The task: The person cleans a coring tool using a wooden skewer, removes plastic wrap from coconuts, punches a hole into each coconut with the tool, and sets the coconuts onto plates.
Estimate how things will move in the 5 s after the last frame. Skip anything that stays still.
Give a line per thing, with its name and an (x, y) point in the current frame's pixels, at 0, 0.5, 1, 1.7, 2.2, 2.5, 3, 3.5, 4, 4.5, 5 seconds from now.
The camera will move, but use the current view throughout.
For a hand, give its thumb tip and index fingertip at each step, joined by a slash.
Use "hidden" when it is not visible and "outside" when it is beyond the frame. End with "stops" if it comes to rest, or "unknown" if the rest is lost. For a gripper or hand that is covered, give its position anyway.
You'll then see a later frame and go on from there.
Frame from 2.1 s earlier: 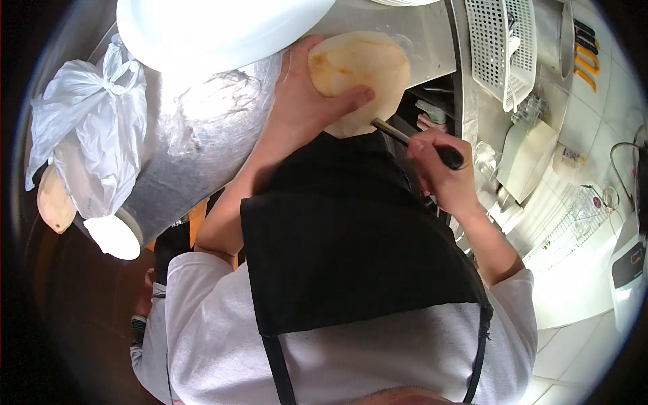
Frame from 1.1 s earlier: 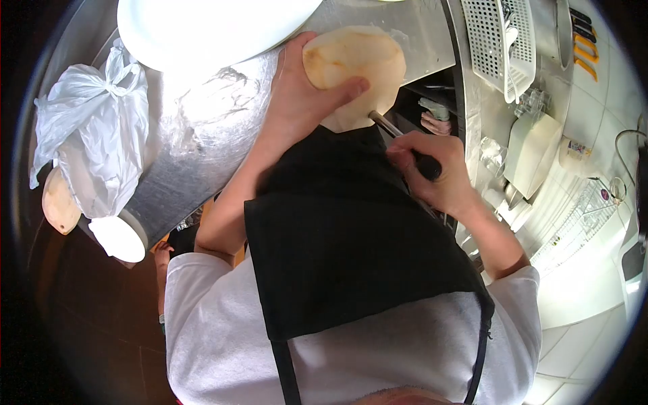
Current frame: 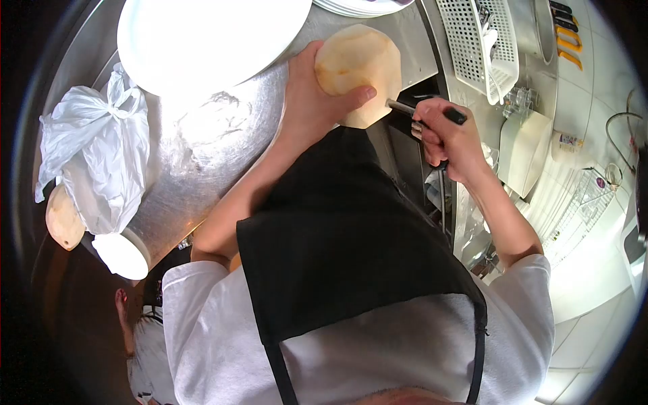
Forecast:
peeled coconut: (359, 73) (360, 73) (359, 73) (364, 76) (371, 84) (367, 85) (366, 85) (365, 87) (367, 88) (369, 87) (363, 79)
black-handled coring tool: (430, 114) (430, 114) (422, 112) (414, 96) (557, 255) (417, 220) (405, 215) (407, 222) (437, 238) (449, 180) (441, 138)
left hand: (364, 91)/(326, 47) (367, 93)/(325, 47) (366, 92)/(327, 50) (379, 110)/(361, 44) (382, 118)/(385, 50) (386, 118)/(394, 50) (385, 119)/(394, 51) (385, 120)/(395, 55) (386, 120)/(397, 57) (383, 122)/(400, 57) (391, 94)/(376, 37)
right hand: (423, 108)/(420, 120) (423, 101)/(420, 114) (406, 103)/(405, 114) (395, 94)/(404, 86) (544, 240)/(543, 230) (422, 218)/(418, 220) (408, 221)/(400, 215) (409, 228)/(401, 221) (441, 245)/(432, 240) (453, 189)/(444, 182) (442, 143)/(436, 143)

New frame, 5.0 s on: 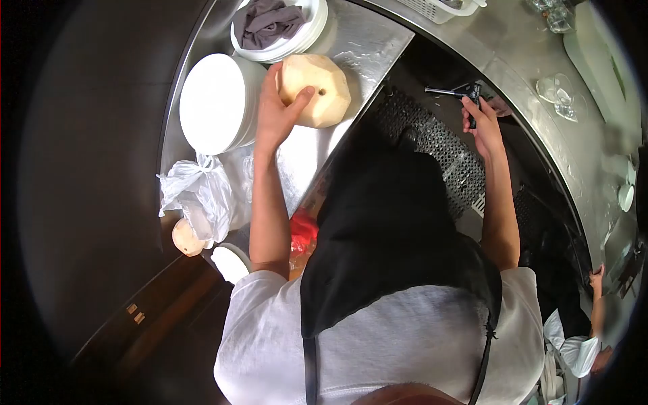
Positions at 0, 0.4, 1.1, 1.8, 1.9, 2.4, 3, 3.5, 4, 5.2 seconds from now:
peeled coconut: (314, 91) (313, 92) (287, 153) (282, 154) stops
black-handled coring tool: (463, 94) (470, 114) (439, 121) (371, 117) (371, 88) outside outside outside (481, 20) (561, 197)
wooden skewer: hidden hidden hidden hidden hidden hidden hidden hidden (509, 79) (551, 242)
left hand: (312, 90)/(283, 65) (318, 96)/(278, 64) (288, 164)/(252, 130) (368, 139)/(344, 81) (369, 102)/(366, 64) outside outside outside (475, 1)/(480, 5) (559, 213)/(562, 202)
right hand: (465, 98)/(464, 103) (469, 117)/(470, 127) (440, 125)/(441, 133) (389, 133)/(394, 96) (386, 125)/(388, 86) unknown

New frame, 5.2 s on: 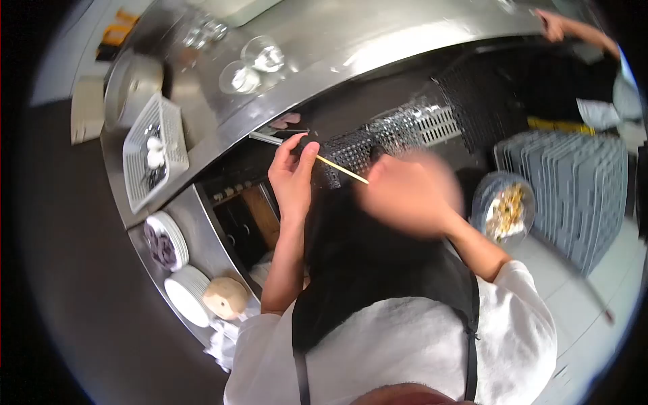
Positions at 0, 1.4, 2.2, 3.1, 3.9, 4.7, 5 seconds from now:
black-handled coring tool: (289, 144) (487, 232) (536, 262) (518, 278) (520, 279) (442, 220) (375, 225)
wooden skewer: (342, 169) (485, 280) (522, 300) hidden (521, 305) (505, 269) (455, 217)
left hand: (313, 146)/(306, 135) (494, 236)/(492, 238) (534, 273)/(528, 272) (517, 288)/(511, 287) (529, 277)/(519, 281) (454, 210)/(446, 216) (380, 241)/(370, 223)
right hand: (372, 187)/(378, 186) (479, 289)/(479, 289) (518, 305)/(517, 306) (513, 303)/(511, 302) (516, 310)/(515, 307) (514, 276)/(510, 270) (473, 215)/(470, 212)

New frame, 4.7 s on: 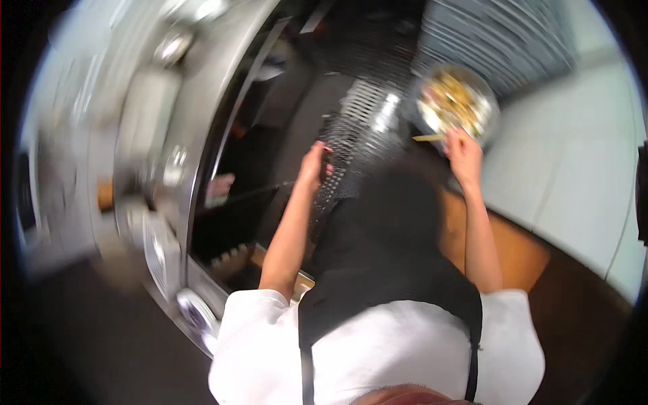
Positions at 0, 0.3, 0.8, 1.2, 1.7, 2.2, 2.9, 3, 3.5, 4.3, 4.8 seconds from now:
black-handled coring tool: (324, 157) (273, 202) (214, 258) (170, 254) (137, 231) (118, 233) (65, 141) (65, 135) (66, 122) (72, 128) (76, 132)
wooden skewer: (430, 138) (276, 143) (117, 185) (69, 152) hidden hidden hidden hidden hidden hidden hidden
left hand: (322, 141)/(330, 152) (291, 212)/(285, 206) (213, 253)/(214, 253) (170, 251)/(171, 250) (136, 228)/(137, 231) (123, 228)/(116, 235) (179, 249)/(177, 248) (186, 255)/(184, 255) (190, 258)/(190, 259) (205, 258)/(207, 261) (200, 279)/(203, 282)
right hand: (448, 133)/(444, 134) (278, 128)/(280, 129) (112, 179)/(112, 177) (71, 153)/(70, 151) (118, 211)/(114, 219) (122, 227)/(116, 228) (67, 140)/(63, 139) (68, 134)/(63, 133) (65, 123)/(62, 120) (66, 140)/(64, 134) (68, 144)/(65, 138)

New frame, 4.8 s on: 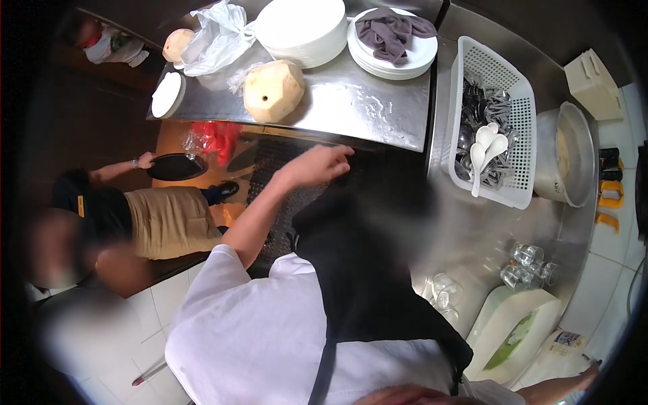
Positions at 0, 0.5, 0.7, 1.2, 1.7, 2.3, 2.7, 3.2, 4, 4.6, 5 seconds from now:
peeled coconut: (273, 91) (273, 91) (273, 91) (273, 92) (217, 62) (188, 58) (181, 59) (188, 64) (150, 89) (162, 90) (161, 90)
left hand: (345, 167)/(350, 153) (238, 80)/(244, 76) (222, 88)/(225, 87) (242, 82)/(250, 75) (189, 47)/(203, 47) (147, 37)/(166, 36) (139, 39)/(158, 37) (150, 48)/(169, 47) (133, 84)/(139, 78) (146, 88)/(152, 81) (136, 75)/(136, 70)

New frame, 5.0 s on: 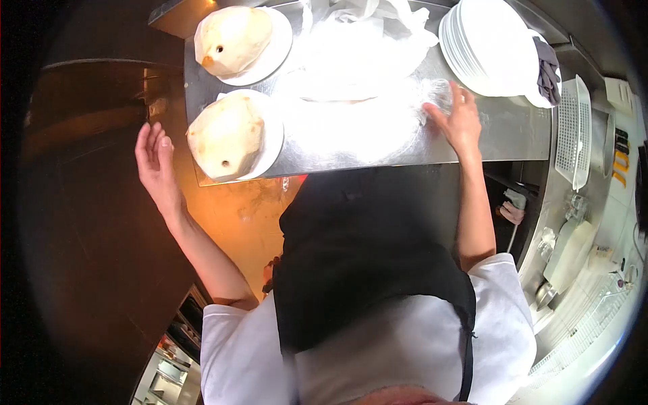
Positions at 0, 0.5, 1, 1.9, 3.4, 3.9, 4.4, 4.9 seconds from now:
white plastic bag: (362, 51) (364, 38) (388, 104) (445, 326) (433, 295) (423, 305) (387, 336) (376, 346)
left hand: (168, 137)/(154, 123) (348, 89)/(336, 76) (390, 127)/(413, 94) (534, 233)/(539, 232) (488, 192)/(484, 188) (491, 214)/(487, 209) (485, 220)/(483, 215) (489, 228)/(486, 224)
right hand: (434, 104)/(449, 84) (403, 44)/(394, 21) (401, 135)/(395, 121) (443, 324)/(441, 324) (438, 300)/(432, 304) (429, 309)/(421, 313) (388, 343)/(375, 350) (416, 305)/(417, 300)

